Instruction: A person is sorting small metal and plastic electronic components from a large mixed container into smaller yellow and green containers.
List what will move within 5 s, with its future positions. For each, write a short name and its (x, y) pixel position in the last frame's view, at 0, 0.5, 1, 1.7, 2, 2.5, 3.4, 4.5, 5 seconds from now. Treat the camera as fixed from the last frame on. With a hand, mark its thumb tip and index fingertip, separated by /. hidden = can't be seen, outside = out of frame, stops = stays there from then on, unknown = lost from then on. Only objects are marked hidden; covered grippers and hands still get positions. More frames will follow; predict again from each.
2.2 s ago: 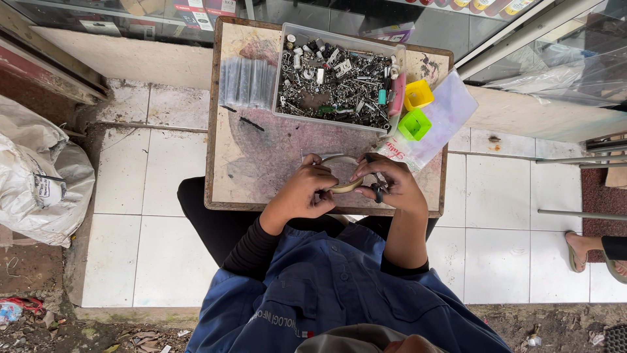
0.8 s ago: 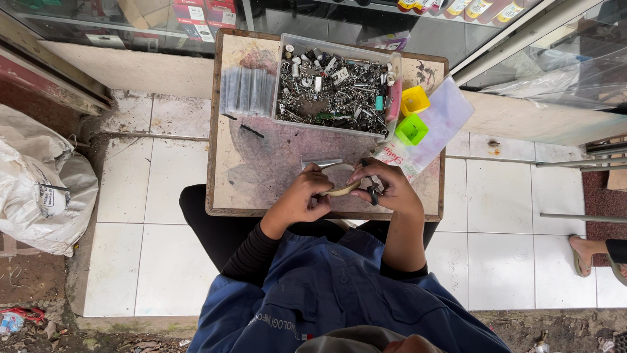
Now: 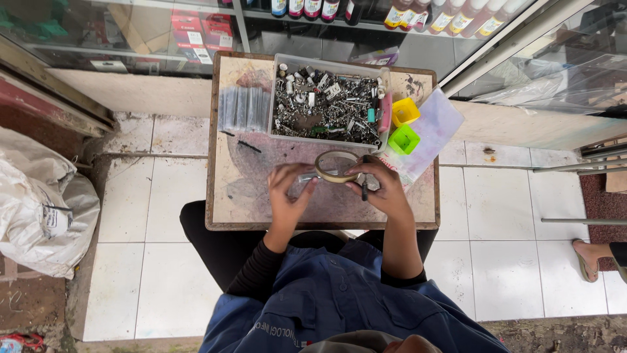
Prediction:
roll of tan tape: (338, 167) (330, 163) (330, 165) (308, 176) (306, 176) (310, 186) (297, 187) (340, 163) (339, 169)
black-handled scissors: (364, 184) (347, 183) (354, 180) (317, 213) (304, 218) (306, 211) (323, 182) (353, 182) (348, 187)
left hand: (316, 179)/(312, 170) (314, 174)/(311, 174) (304, 173)/(307, 174) (285, 186)/(289, 188) (285, 190)/(288, 192) (285, 191)/(287, 194) (289, 172)/(292, 172) (309, 188)/(308, 181) (324, 195)/(326, 192)
right hand: (348, 184)/(352, 171) (340, 182)/(336, 171) (340, 180)/(343, 167) (307, 224)/(302, 215) (295, 224)/(289, 217) (299, 219)/(292, 210) (307, 181)/(311, 169) (350, 173)/(347, 181) (351, 181)/(349, 192)

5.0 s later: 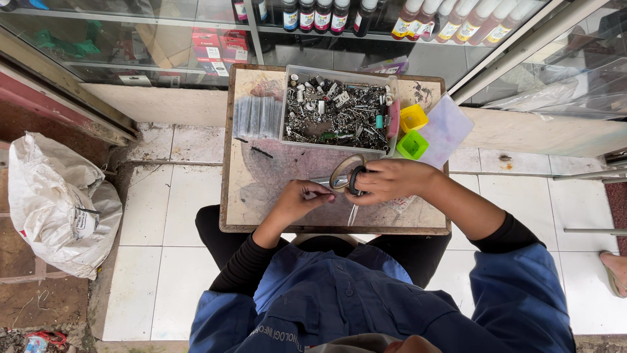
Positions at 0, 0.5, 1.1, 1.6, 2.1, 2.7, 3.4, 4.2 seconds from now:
roll of tan tape: (347, 173) (351, 182) (353, 177) (344, 166) (351, 167) (350, 168) (294, 156) (256, 172)
black-handled scissors: (356, 190) (362, 189) (360, 186) (397, 165) (380, 209) (368, 206) (360, 184) (308, 163)
left hand: (333, 198)/(334, 196) (342, 213)/(341, 211) (345, 222)/(347, 215) (343, 216)/(343, 210) (342, 218)/(343, 214) (341, 220)/(342, 215) (301, 201)/(300, 196) (286, 193)/(290, 187)
right hand: (358, 184)/(356, 195) (360, 187)/(355, 193) (353, 186)/(350, 191) (387, 174)/(381, 142) (377, 236)/(358, 219) (368, 228)/(358, 222) (357, 204)/(355, 179) (307, 166)/(304, 163)

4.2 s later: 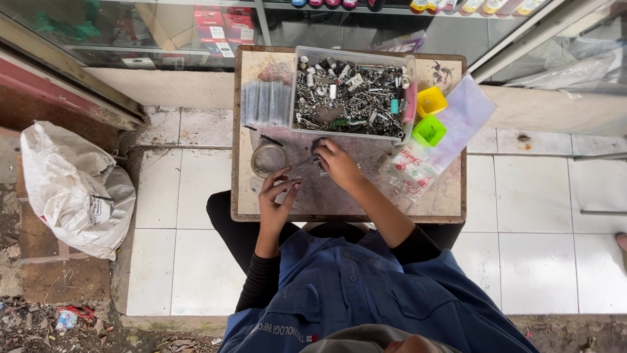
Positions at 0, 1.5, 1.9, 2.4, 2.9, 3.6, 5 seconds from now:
left hand: (298, 185)/(301, 178) (309, 158)/(307, 150) (300, 162)/(294, 148) (339, 179)/(339, 159) (337, 175)/(335, 172) (331, 168)/(333, 167) (333, 172)/(333, 165)
right hand: (318, 155)/(315, 151) (360, 161)/(364, 144) (357, 161)/(351, 144) (359, 168)/(350, 148) (350, 177)/(349, 165) (347, 169)/(342, 159) (344, 173)/(343, 169)

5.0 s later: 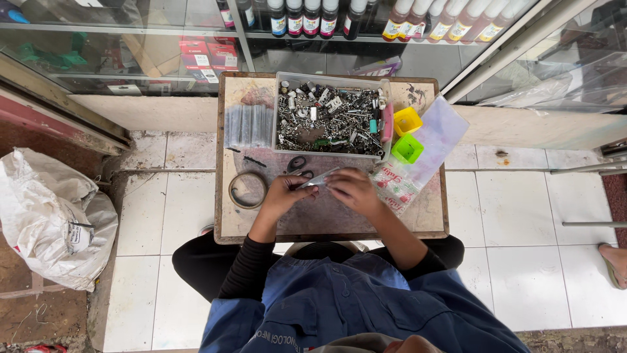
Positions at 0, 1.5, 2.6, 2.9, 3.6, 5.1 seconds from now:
small clear plastic packet: (319, 179) (323, 180) (334, 184) (337, 192) (332, 195) hidden
left hand: (316, 188)/(316, 181) (323, 187)/(317, 180) (319, 194)/(324, 192) (322, 193)/(329, 195) (334, 209)/(330, 197) (256, 128)/(246, 126)
right hand: (326, 188)/(325, 184) (322, 187)/(324, 190) (325, 191)/(325, 188) (329, 196)/(330, 188) (327, 194)/(332, 189) (357, 207)/(351, 209)

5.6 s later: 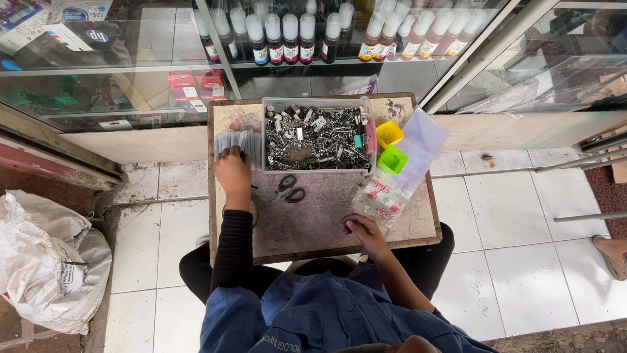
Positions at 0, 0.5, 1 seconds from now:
small clear plastic packet: hidden (324, 200) (342, 197)
left hand: (241, 156)/(238, 153) (318, 202)/(317, 194) (305, 210)/(306, 206)
right hand: (348, 222)/(342, 224) (336, 202)/(324, 196) (347, 196)/(356, 208)

